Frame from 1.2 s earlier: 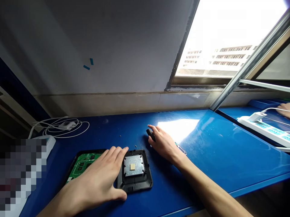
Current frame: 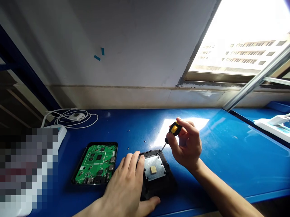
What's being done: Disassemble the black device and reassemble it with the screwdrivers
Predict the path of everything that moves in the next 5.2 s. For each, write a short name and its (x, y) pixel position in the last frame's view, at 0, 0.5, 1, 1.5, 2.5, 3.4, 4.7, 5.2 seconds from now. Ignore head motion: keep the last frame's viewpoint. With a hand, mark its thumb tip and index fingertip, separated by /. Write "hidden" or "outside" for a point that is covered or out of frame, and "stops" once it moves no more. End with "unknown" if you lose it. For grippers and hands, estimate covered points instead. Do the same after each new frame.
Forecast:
black and yellow screwdriver: (170, 137) (168, 137) (169, 138) (168, 138) (169, 141) stops
left hand: (153, 202)/(143, 159) (153, 197)/(142, 157) (153, 195)/(142, 156) (152, 194)/(142, 156) (153, 194)/(142, 155) (151, 195)/(144, 159) (147, 193)/(146, 157) (149, 194)/(146, 157)
right hand: (167, 134)/(177, 119) (167, 134)/(175, 119) (168, 134)/(175, 120) (168, 135)/(176, 121) (167, 135)/(176, 126) (172, 140)/(172, 130) (177, 132)/(172, 123) (178, 133)/(172, 125)

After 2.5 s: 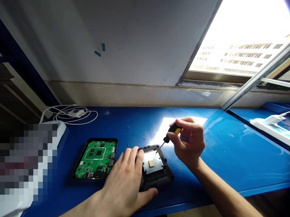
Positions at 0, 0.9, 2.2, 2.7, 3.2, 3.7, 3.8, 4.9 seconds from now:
right hand: (167, 131)/(176, 121) (172, 135)/(173, 125) (177, 128)/(173, 119) (178, 129)/(173, 121) (180, 129)/(176, 123) (175, 129)/(172, 121) (171, 128)/(172, 122) (182, 127)/(174, 119)

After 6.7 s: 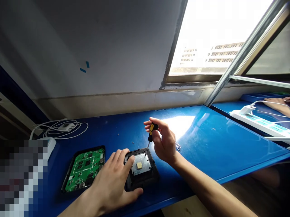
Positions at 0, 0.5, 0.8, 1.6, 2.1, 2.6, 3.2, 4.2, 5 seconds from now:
black and yellow screwdriver: (150, 137) (154, 137) (154, 136) (151, 127) (154, 124) (154, 124) (154, 125) (151, 139) (152, 141)
small dark screw: hidden hidden (149, 151) (143, 142) (147, 139) (147, 140) stops
right hand: (153, 130)/(149, 121) (155, 131)/(153, 117) (149, 132)/(152, 118) (152, 118)/(155, 111) (154, 117)/(157, 109) (155, 116)/(157, 109) (156, 116)/(159, 109) (147, 133)/(145, 123) (148, 135)/(148, 125)

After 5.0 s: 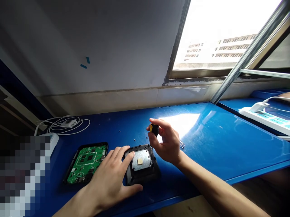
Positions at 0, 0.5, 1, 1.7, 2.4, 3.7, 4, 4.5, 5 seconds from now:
black and yellow screwdriver: (154, 137) (154, 144) (155, 146) (154, 147) (155, 149) (154, 148) stops
right hand: (150, 131)/(149, 121) (155, 137)/(151, 128) (161, 133)/(152, 131) (153, 141)/(148, 134) (160, 138)/(149, 134) (161, 139)/(150, 134) (155, 137)/(149, 136) (164, 137)/(152, 134) (155, 141)/(148, 134)

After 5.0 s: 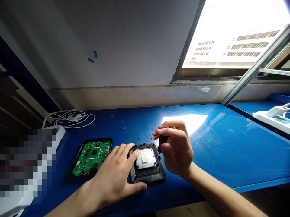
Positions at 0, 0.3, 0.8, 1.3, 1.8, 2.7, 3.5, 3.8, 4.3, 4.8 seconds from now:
black and yellow screwdriver: (161, 146) (163, 147) (161, 147) (162, 147) (164, 145) (163, 138) (165, 119) (166, 119) (173, 119) (157, 135)
small dark screw: (155, 163) (155, 163) (154, 163) (154, 163) (155, 163) (155, 162) (151, 132) (153, 134) (158, 138) hidden
left hand: (143, 185)/(139, 153) (143, 185)/(139, 153) (143, 186)/(139, 152) (143, 186)/(139, 153) (143, 187)/(139, 153) (143, 185)/(139, 153) (154, 170)/(145, 141) (161, 153)/(154, 136) (153, 145)/(148, 131) (134, 156)/(138, 150)
right hand: (164, 140)/(157, 133) (172, 135)/(160, 129) (164, 135)/(157, 129) (163, 134)/(159, 130) (173, 131)/(162, 127) (162, 127)/(162, 117) (171, 111)/(172, 105) (173, 110)/(174, 105) (180, 110)/(182, 104) (159, 127)/(162, 117)

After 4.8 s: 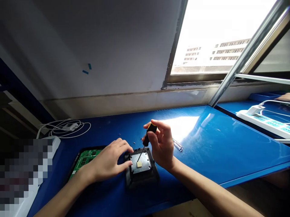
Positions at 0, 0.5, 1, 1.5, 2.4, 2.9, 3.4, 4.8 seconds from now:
black and yellow screwdriver: (147, 139) (130, 146) (130, 146) (132, 146) (124, 145) (123, 149) (120, 152) (121, 153)
left hand: (129, 161)/(132, 155) (129, 164)/(131, 156) (129, 164)/(131, 164) (130, 164)/(131, 163) (130, 165)/(131, 162) (131, 166)/(132, 159) (131, 166)/(133, 159) (131, 166)/(132, 165)
right hand: (148, 132)/(151, 122) (132, 140)/(130, 131) (134, 140)/(130, 133) (137, 139)/(132, 132) (122, 144)/(121, 135) (130, 137)/(125, 137) (122, 143)/(120, 141) (127, 147)/(119, 144)

